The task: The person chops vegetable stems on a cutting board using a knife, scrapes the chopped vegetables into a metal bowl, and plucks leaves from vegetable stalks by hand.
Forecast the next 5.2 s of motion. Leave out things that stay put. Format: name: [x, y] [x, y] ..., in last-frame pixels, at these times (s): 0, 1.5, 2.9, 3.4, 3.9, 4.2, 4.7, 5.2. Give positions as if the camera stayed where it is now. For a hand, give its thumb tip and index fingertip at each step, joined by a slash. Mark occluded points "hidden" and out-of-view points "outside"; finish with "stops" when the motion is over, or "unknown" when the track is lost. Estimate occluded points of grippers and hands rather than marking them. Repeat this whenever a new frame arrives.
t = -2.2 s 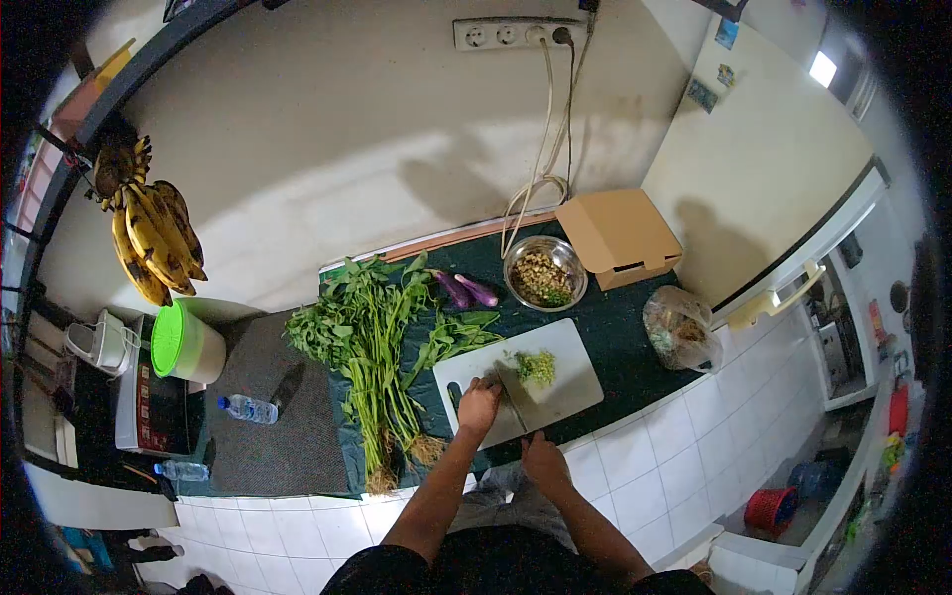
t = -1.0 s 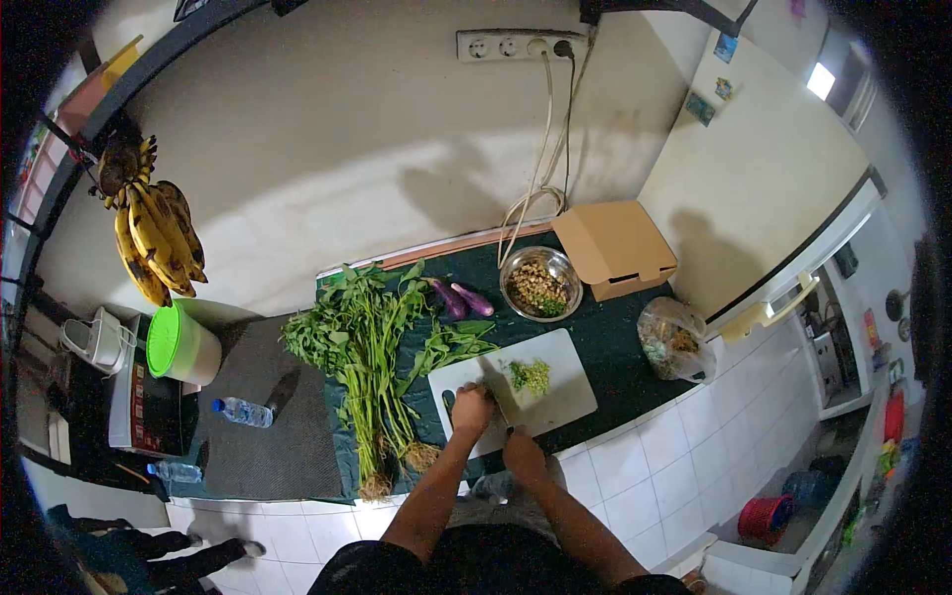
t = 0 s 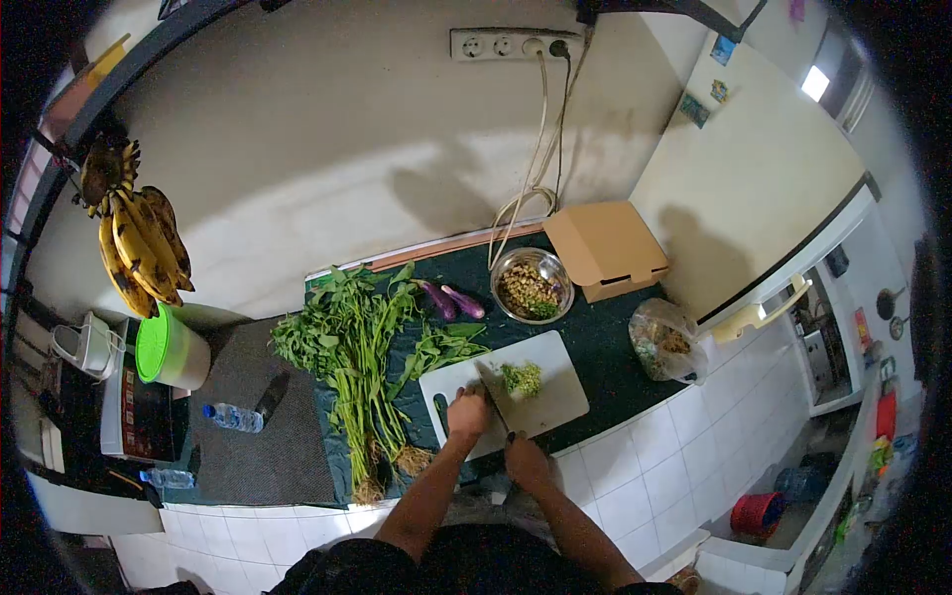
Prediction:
kitchen knife with black handle: [498, 412] [543, 408] [534, 326] [559, 288] [539, 295] [574, 289] [578, 293] [572, 288]
white plastic cutting board: [506, 396] [509, 399] [505, 328] [501, 325] [516, 314] [516, 315] [517, 312] [509, 320]
pile of chopped green stems: [521, 379] [521, 379] [498, 315] [523, 291] [530, 286] stops
left hand: [486, 406]/[480, 392] [454, 425]/[446, 441] [454, 353]/[449, 371] [451, 347]/[449, 367] [468, 337]/[466, 355] [469, 335]/[466, 354] [467, 334]/[465, 351] [459, 352]/[459, 367]
right hand: [506, 443]/[517, 444] [576, 412]/[577, 406] [567, 340]/[576, 345] [575, 305]/[584, 315] [566, 312]/[574, 321] [588, 299]/[595, 308] [594, 309]/[600, 317] [589, 308]/[597, 310]

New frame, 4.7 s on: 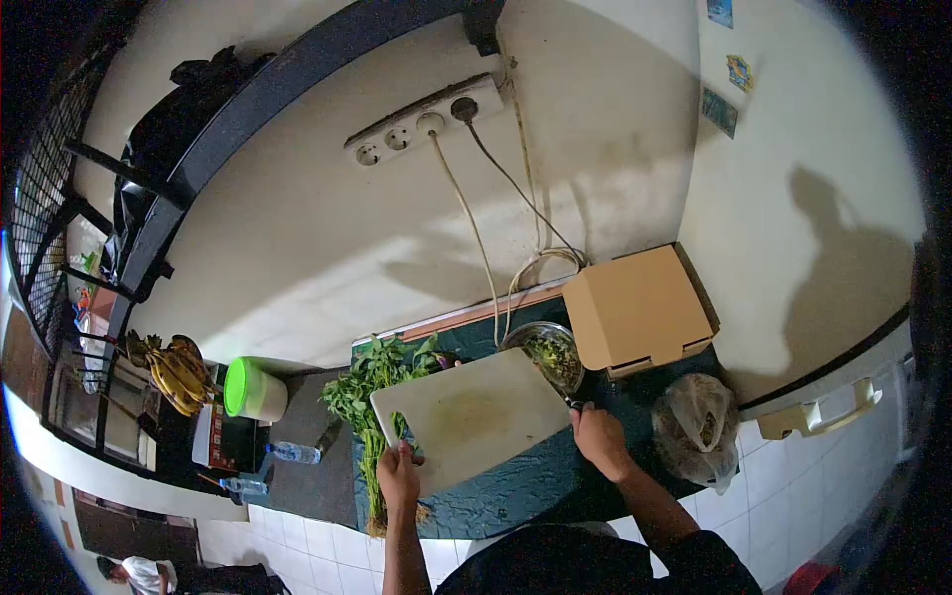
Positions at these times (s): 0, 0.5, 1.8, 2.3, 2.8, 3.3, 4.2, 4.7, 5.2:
kitchen knife with black handle: [559, 391] [548, 387] [536, 391] [541, 420] [531, 481] [502, 476] stops
white plastic cutting board: [470, 418] [466, 423] [447, 429] [466, 458] [494, 482] stops
left hand: [401, 442]/[408, 452] [399, 454]/[407, 463] [397, 482]/[410, 486] [397, 497]/[403, 500] [433, 509]/[429, 514] [428, 477]/[431, 473] [425, 437]/[427, 429] [445, 422]/[445, 410] [440, 440]/[441, 431]
right hand: [571, 413]/[585, 418] [561, 414]/[576, 413] [541, 391]/[531, 407] [562, 446]/[563, 467] [551, 501]/[571, 494] [530, 491]/[536, 479] [499, 450]/[503, 442] [477, 426]/[476, 416] [473, 419]/[471, 412]

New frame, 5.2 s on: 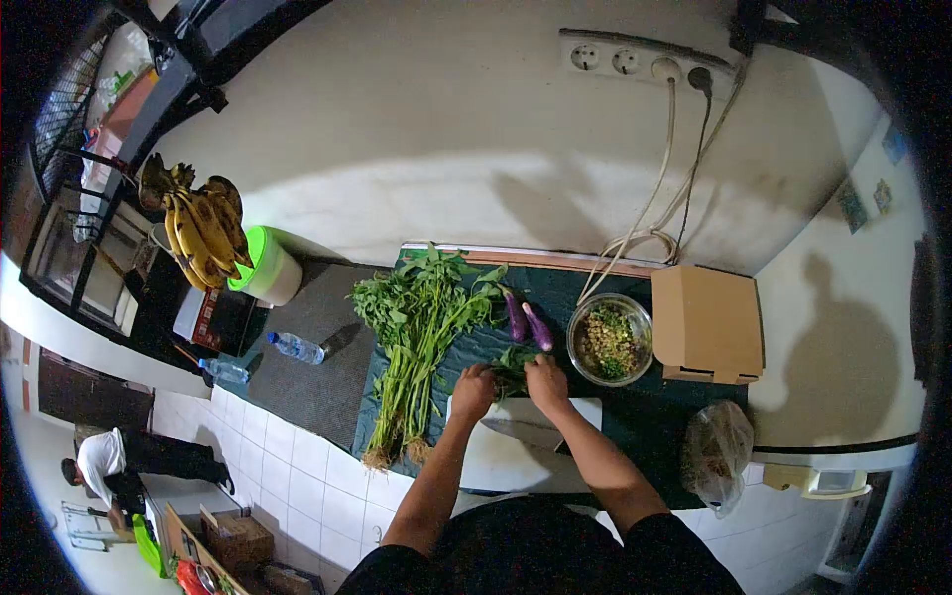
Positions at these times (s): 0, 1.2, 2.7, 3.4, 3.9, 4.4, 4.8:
single green leaf with stalk: hidden [554, 380] [481, 489] [476, 481] [455, 474] [490, 465] [527, 454]
left hand: [490, 384]/[493, 374] [542, 394]/[539, 383] [475, 492]/[484, 483] [471, 483]/[482, 478] [460, 440]/[476, 433] [470, 430]/[475, 429] [509, 418]/[511, 418]
right hand: [531, 371]/[531, 364] [579, 387]/[573, 375] [493, 498]/[497, 496] [494, 484]/[499, 474] [538, 450]/[541, 445] [573, 447]/[573, 445] [678, 463]/[681, 462]

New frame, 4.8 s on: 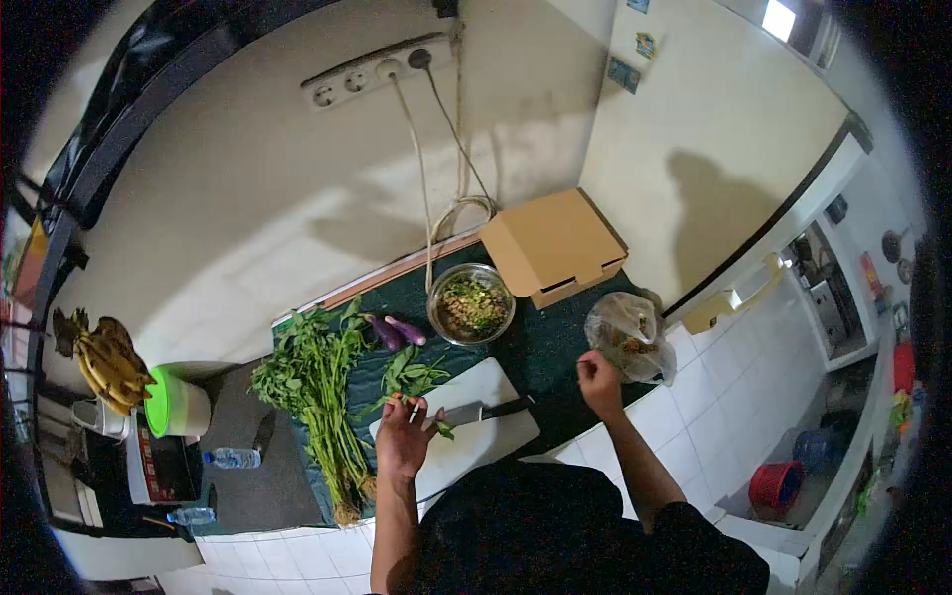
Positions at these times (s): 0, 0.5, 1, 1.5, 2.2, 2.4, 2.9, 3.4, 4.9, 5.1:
single green leaf with stalk: [433, 422] [455, 392] [443, 396] [476, 395] [464, 414] [465, 414] [463, 409] [466, 405] [466, 443] [465, 442]
left hand: [399, 401]/[400, 400] [406, 371]/[412, 366] [366, 404]/[372, 390] [427, 400]/[439, 382] [450, 410]/[438, 392] [451, 409]/[438, 390] [449, 408]/[434, 390] [454, 408]/[440, 389] [445, 446]/[437, 443] [448, 445]/[438, 436]
right hand: [582, 362]/[585, 360] [544, 384]/[539, 354] [472, 390]/[466, 377] [497, 408]/[490, 390] [504, 441]/[481, 439] [499, 438]/[483, 436] [490, 435]/[486, 427] [484, 424]/[491, 420] [480, 444]/[482, 436] [482, 441]/[480, 434]

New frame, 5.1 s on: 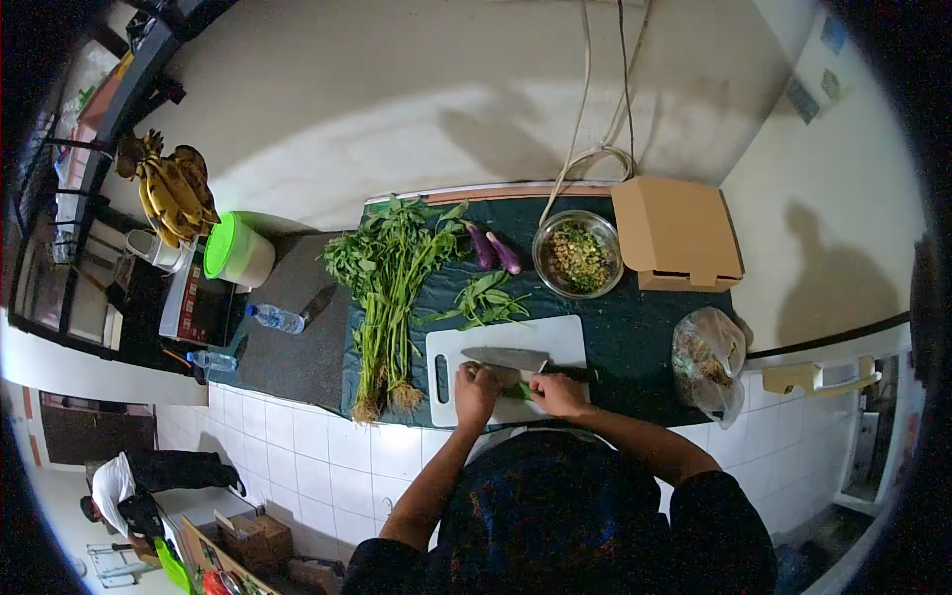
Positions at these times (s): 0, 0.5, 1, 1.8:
left hand: [499, 385]/[492, 372] [508, 400]/[522, 386] [500, 402]/[514, 393] [502, 402]/[510, 393]

